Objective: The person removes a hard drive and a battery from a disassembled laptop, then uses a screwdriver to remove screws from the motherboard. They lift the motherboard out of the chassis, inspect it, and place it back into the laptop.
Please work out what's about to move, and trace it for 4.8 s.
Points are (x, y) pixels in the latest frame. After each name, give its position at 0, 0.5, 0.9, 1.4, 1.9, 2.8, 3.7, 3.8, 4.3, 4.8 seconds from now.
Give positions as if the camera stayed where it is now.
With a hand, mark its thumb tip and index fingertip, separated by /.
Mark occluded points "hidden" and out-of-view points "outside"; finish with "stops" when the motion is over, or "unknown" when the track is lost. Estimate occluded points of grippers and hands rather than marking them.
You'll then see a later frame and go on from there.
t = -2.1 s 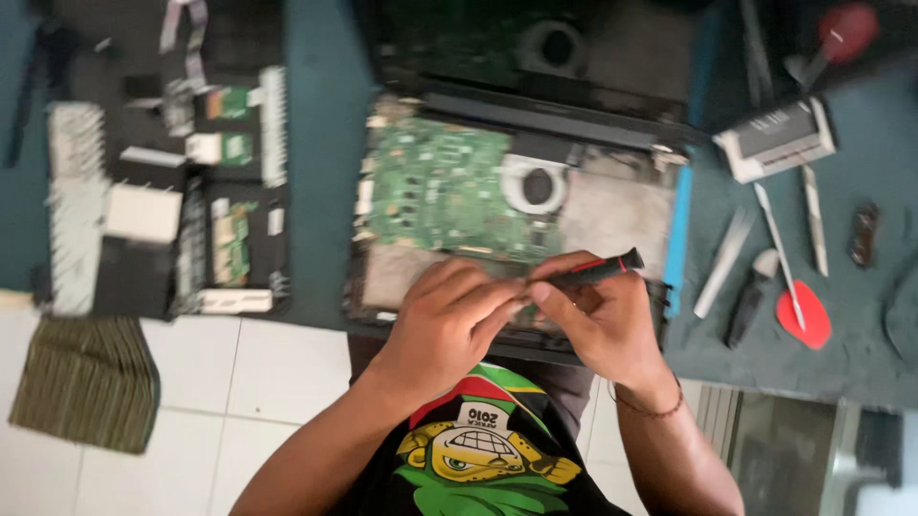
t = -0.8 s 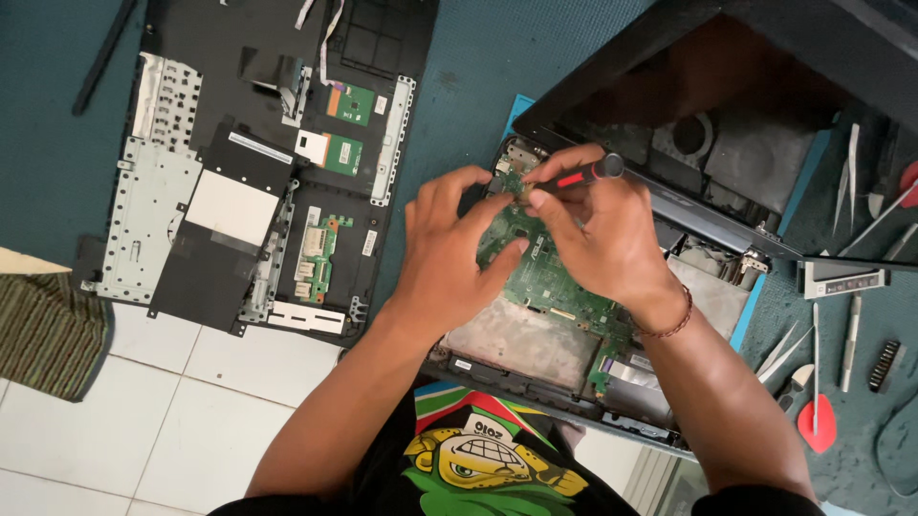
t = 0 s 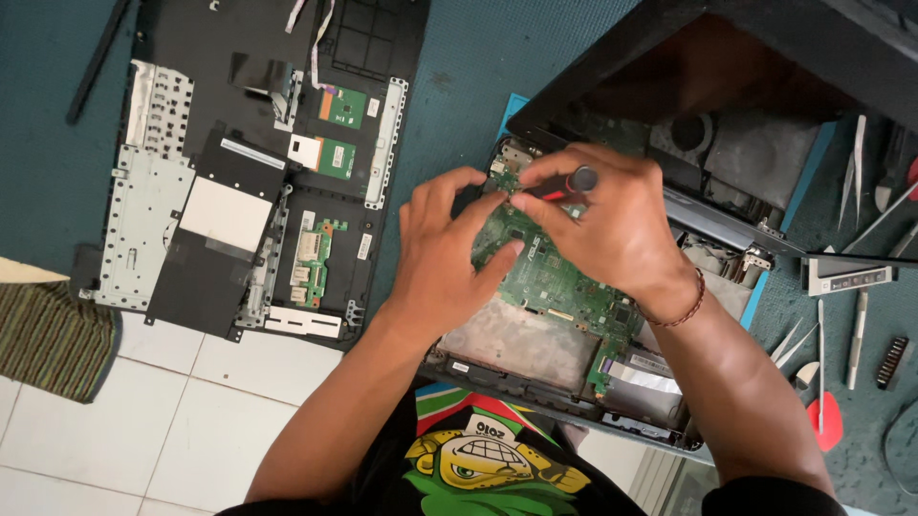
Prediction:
black and red screwdriver: (561, 189) (553, 188) (552, 177) (542, 188) (539, 190) (540, 196) (537, 194) (537, 191) (536, 187) (548, 188)
right hand: (518, 195)/(522, 177) (525, 203)/(519, 175) (537, 197)/(554, 131) (553, 193)/(520, 159) (534, 202)/(531, 165) (525, 211)/(555, 194) (550, 193)/(528, 184) (532, 202)/(532, 174) (538, 184)/(552, 180) (549, 200)/(541, 169)

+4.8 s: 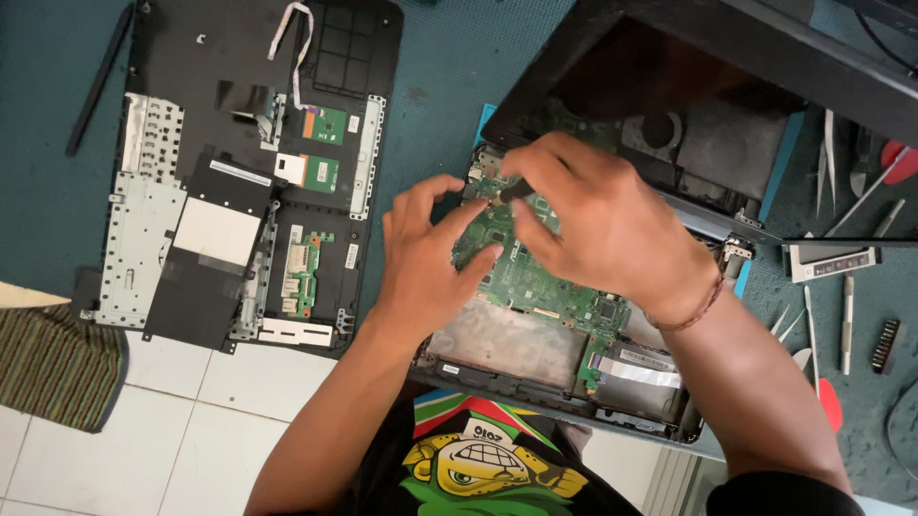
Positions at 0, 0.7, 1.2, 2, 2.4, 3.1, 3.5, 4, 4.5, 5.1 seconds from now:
black and red screwdriver: (516, 189) (521, 191) (531, 185) (666, 327) (703, 370) (746, 438) (766, 366) (758, 364) (750, 361) (750, 361)
left hand: (495, 246)/(489, 203) (496, 247)/(488, 204) (499, 247)/(489, 203) (599, 331)/(601, 326) (687, 375)/(698, 372) (739, 425)/(768, 395) (716, 462)/(734, 428) (637, 360)/(648, 321) (542, 326)/(543, 285) (522, 317)/(500, 229)
right hand: (518, 201)/(508, 172) (523, 197)/(510, 173) (531, 190)/(525, 175) (684, 320)/(695, 319) (709, 362)/(718, 366) (719, 419)/(724, 399) (757, 353)/(773, 350) (738, 333)/(762, 323) (632, 308)/(654, 300) (620, 309)/(639, 314)

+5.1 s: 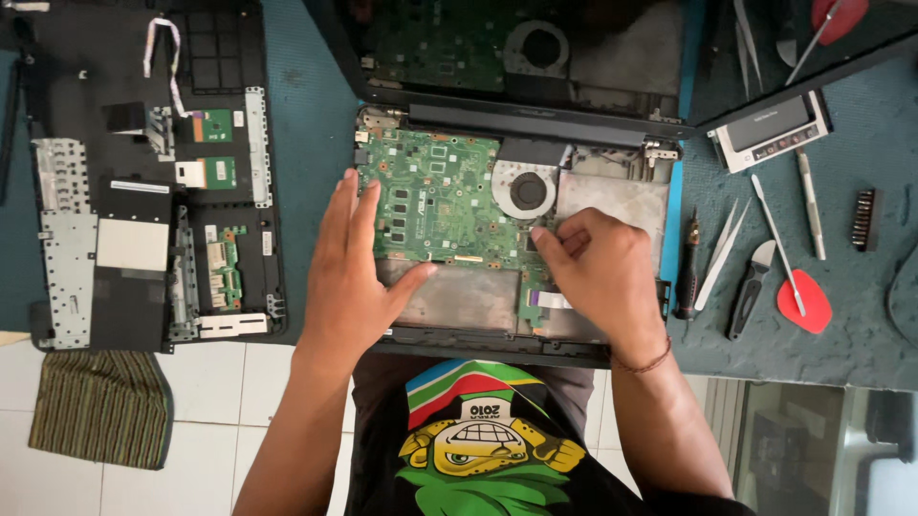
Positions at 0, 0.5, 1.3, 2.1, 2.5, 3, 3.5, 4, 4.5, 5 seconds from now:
left hand: (433, 267)/(378, 182) (436, 267)/(366, 184) (431, 266)/(351, 178) (430, 266)/(343, 179) (432, 265)/(349, 177) (431, 267)/(344, 179) (433, 269)/(343, 177) (435, 275)/(350, 179) (438, 270)/(370, 192) (392, 210)/(352, 165)
right hand: (538, 240)/(560, 241) (544, 211)/(569, 197) (549, 204)/(549, 198) (547, 204)/(552, 197) (547, 219)/(555, 197) (542, 224)/(552, 198) (545, 220)/(554, 194) (548, 223)/(555, 193) (540, 222)/(548, 193) (548, 206)/(546, 192)

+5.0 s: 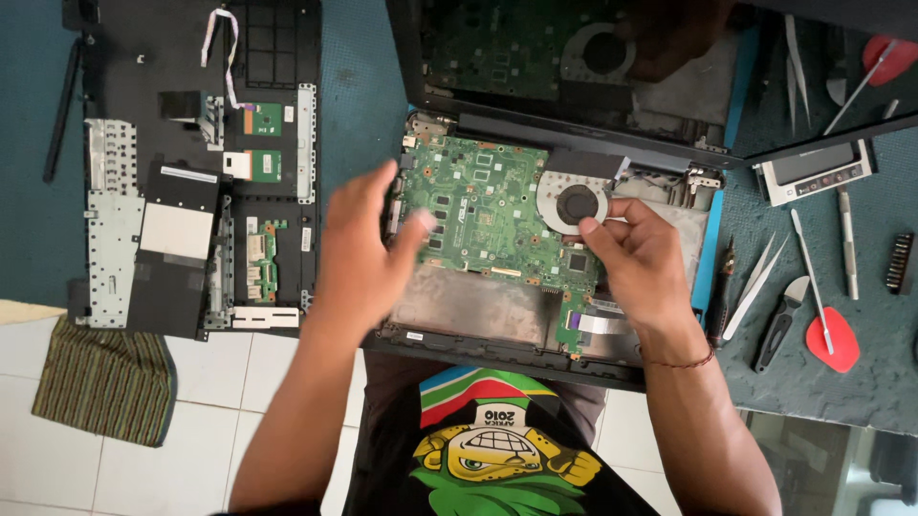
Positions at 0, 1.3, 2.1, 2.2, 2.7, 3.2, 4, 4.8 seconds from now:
left hand: (433, 217)/(395, 168) (399, 187)/(375, 191) (387, 194)/(378, 212) (385, 203)/(377, 223) (370, 273)/(383, 214) (373, 272)/(388, 248) (376, 271)/(386, 246) (371, 274)/(381, 221)
right hand: (585, 223)/(583, 209) (587, 235)/(589, 215) (590, 230)/(594, 211) (591, 229)/(595, 208) (592, 229)/(597, 209) (589, 227)/(594, 207) (599, 231)/(613, 211) (602, 232)/(605, 216)

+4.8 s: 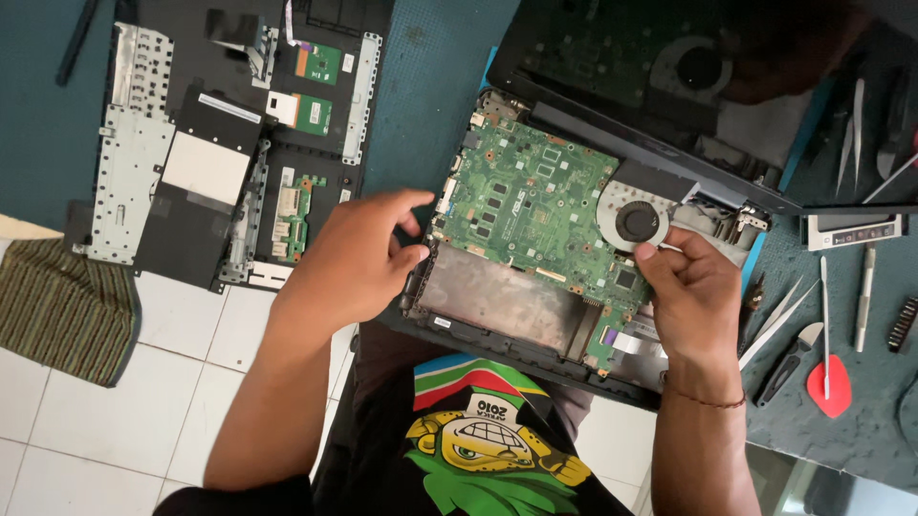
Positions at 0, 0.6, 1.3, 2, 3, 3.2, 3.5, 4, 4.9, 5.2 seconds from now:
green motherboard with cooling fan: (556, 211) (556, 214) (553, 206) (535, 199) (540, 207) (540, 207) (540, 207) (529, 203) (519, 210) (524, 212)
left hand: (415, 252)/(433, 199) (511, 162)/(500, 115) (457, 119)/(466, 86) (445, 177)/(448, 135) (429, 174)/(426, 169) (431, 176)/(417, 176) (431, 178)/(413, 179) (430, 181)/(431, 167) (422, 222)/(412, 203) (422, 225)/(401, 222)
right hand: (647, 249)/(651, 233) (637, 261)/(644, 238) (630, 245)/(651, 242) (609, 250)/(647, 230) (636, 256)/(653, 241) (638, 254)/(655, 239) (638, 255)/(654, 241) (615, 255)/(636, 232) (502, 280)/(506, 138) (506, 276)/(508, 141)

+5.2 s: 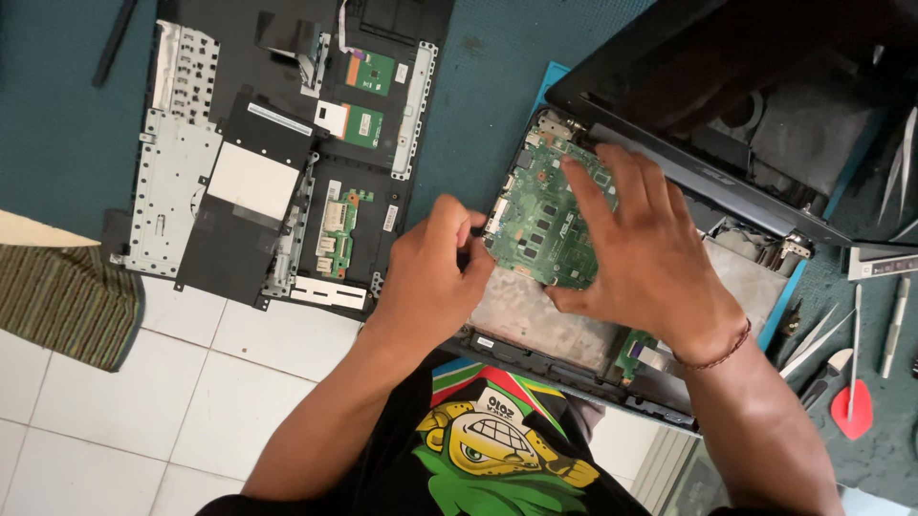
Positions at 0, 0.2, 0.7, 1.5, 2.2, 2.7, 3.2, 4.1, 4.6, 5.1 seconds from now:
green motherboard with cooling fan: (581, 238) (581, 237) (590, 245) (604, 234) stops
left hand: (473, 245)/(455, 244) (475, 243)/(455, 249) (484, 232)/(464, 223) (498, 250)/(484, 230) (526, 273)/(518, 229) (531, 278)/(523, 242) (528, 277)/(523, 241) (501, 272)/(520, 236) (495, 273)/(520, 235) (495, 273)/(517, 227)
right hand: (553, 297)/(570, 164) (517, 290)/(523, 201) (521, 191)/(500, 199) (651, 253)/(660, 222) (675, 307)/(687, 306) (696, 270)/(704, 313) (690, 266)/(697, 262) (675, 285)/(686, 259) (672, 287)/(683, 259) (675, 284)/(690, 257)

